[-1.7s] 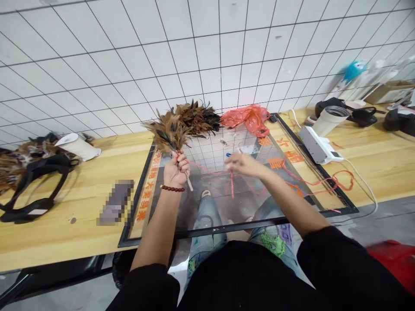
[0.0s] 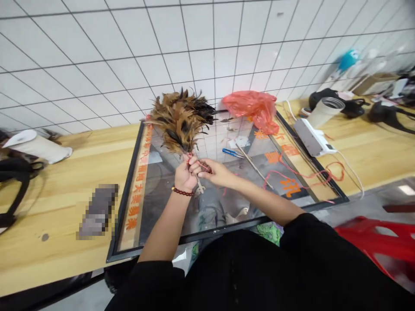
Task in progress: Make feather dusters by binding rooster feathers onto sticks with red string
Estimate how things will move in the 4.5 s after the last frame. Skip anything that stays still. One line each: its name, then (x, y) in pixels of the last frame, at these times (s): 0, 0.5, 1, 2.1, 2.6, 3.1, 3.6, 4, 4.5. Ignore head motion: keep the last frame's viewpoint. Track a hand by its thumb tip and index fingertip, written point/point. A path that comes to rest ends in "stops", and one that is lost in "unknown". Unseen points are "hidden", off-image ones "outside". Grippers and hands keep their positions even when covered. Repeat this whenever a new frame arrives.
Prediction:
brown feather duster on a stick: (182, 140) (174, 148) (183, 148) (186, 149) (188, 148) (200, 151) (204, 153) (200, 150) (193, 138)
blue thread snips: (232, 153) (232, 153) hidden (225, 144) (229, 142) (232, 133) (236, 121) (219, 135) (220, 137)
red binding string: (224, 188) (232, 171) (227, 178) (213, 174) (218, 174) (219, 186) (229, 180) (227, 178) (218, 177)
left hand: (186, 152)/(193, 154) (179, 156)/(184, 159) (187, 156)/(192, 161) (188, 157)/(193, 160) (190, 158)/(194, 162) (202, 162)/(204, 167) (205, 163)/(205, 170) (204, 166)/(202, 171) (194, 164)/(192, 163)
right hand: (199, 174)/(197, 165) (238, 156)/(238, 156) (225, 153)/(227, 149) (223, 146)/(226, 145) (224, 147)/(228, 143) unknown

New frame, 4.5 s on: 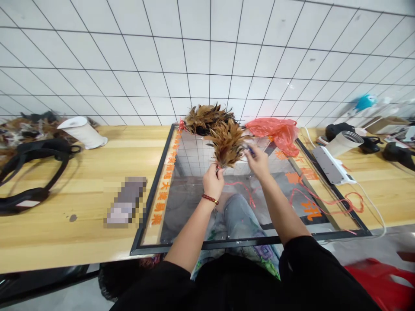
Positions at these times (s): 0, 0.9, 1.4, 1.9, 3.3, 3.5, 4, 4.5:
brown feather duster on a stick: (226, 147) (235, 158) (226, 153) (225, 153) (227, 157) stops
blue thread snips: (250, 150) (267, 150) (261, 153) (253, 153) (248, 155) (243, 161) (238, 163) (255, 154)
left hand: (222, 171)/(221, 169) (224, 174)/(225, 172) (225, 169)/(223, 176) (224, 166)/(226, 174) stops
right hand: (244, 155)/(242, 148) (258, 153)/(258, 151) (254, 156)/(254, 148) (250, 157)/(248, 147) (238, 157)/(238, 159) (234, 160)/(233, 160) (229, 164)/(230, 165) (245, 154)/(245, 152)

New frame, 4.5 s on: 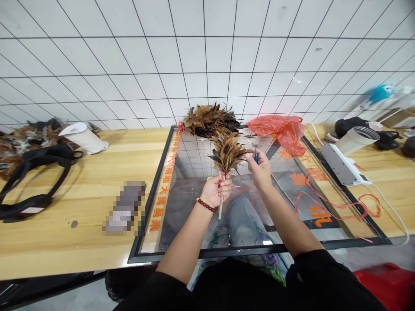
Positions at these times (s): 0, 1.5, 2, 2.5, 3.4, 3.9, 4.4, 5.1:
blue thread snips: hidden hidden hidden (236, 171) (227, 174) hidden hidden hidden
red binding string: (246, 189) (260, 190) (260, 190) (261, 190) (248, 192) (251, 187) (255, 187) (267, 188)
left hand: (222, 172)/(227, 178) (219, 171)/(221, 176) (219, 172)/(220, 176) (220, 171)/(221, 177) (222, 172)/(223, 177) (230, 171)/(232, 181) (235, 174)/(234, 184) (228, 175)/(228, 181)

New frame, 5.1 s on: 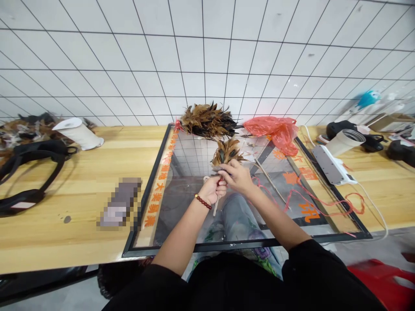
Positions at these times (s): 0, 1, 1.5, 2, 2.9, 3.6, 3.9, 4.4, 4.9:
brown feather duster on a stick: (224, 157) (229, 156) (219, 155) (216, 155) (219, 150) (231, 146) (236, 147) (231, 146) (227, 151)
red binding string: (259, 186) (255, 188) (253, 189) (251, 187) (251, 185) (249, 188) (246, 190) (242, 195) (247, 190)
left hand: (223, 173)/(223, 179) (222, 174)/(220, 179) (215, 170)/(215, 177) (214, 170)/(214, 177) (217, 166)/(219, 174) (225, 161)/(225, 166) (234, 167)/(229, 170) (231, 172)/(226, 168) (228, 166)/(229, 170)
right hand: (222, 169)/(221, 163) (221, 170)/(219, 163) (270, 152)/(272, 151) (248, 146)/(247, 147) (240, 147)/(236, 146) (238, 159)/(238, 164) (232, 166)/(232, 172) (228, 167)/(230, 172) (234, 165)/(234, 164)

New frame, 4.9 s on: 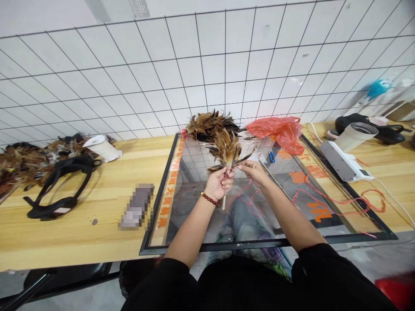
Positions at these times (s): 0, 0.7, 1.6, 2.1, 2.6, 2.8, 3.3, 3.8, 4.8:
brown feather duster on a stick: (228, 154) (213, 144) (225, 154) (234, 151) (234, 152) (230, 151) (235, 153) (236, 150) (211, 146)
red binding string: (250, 190) (249, 190) (248, 199) (246, 200) (247, 194) (247, 196) (249, 200) (250, 203) (245, 186)
left hand: (231, 168)/(232, 171) (218, 159)/(217, 168) (230, 167)/(228, 170) (231, 171)/(229, 171) (230, 169)/(230, 174) (228, 170)/(227, 171) (230, 167)/(232, 172) (230, 167)/(230, 177) (212, 163)/(215, 167)
right hand: (237, 166)/(237, 166) (238, 166)/(238, 168) (233, 164)/(233, 166) (233, 171)/(227, 168) (240, 163)/(238, 159) (237, 164)/(237, 163) (230, 169)/(233, 167) (233, 165)/(238, 165) (254, 162)/(253, 162)

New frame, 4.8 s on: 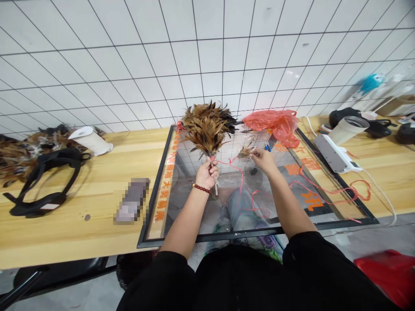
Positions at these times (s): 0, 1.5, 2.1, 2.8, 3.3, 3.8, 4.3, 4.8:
brown feather duster on a stick: (208, 138) (235, 143) (204, 137) (208, 141) (216, 137) (213, 140) (233, 161) (227, 141)
red binding string: (243, 178) (270, 169) (250, 189) (246, 188) (243, 189) (248, 196) (258, 184) (261, 188)
left hand: (209, 156)/(212, 160) (225, 163)/(225, 160) (210, 156)/(207, 162) (212, 159)/(210, 162) (212, 154)/(217, 164) (209, 155)/(213, 162) (222, 169)/(220, 165) (224, 160)/(221, 163)

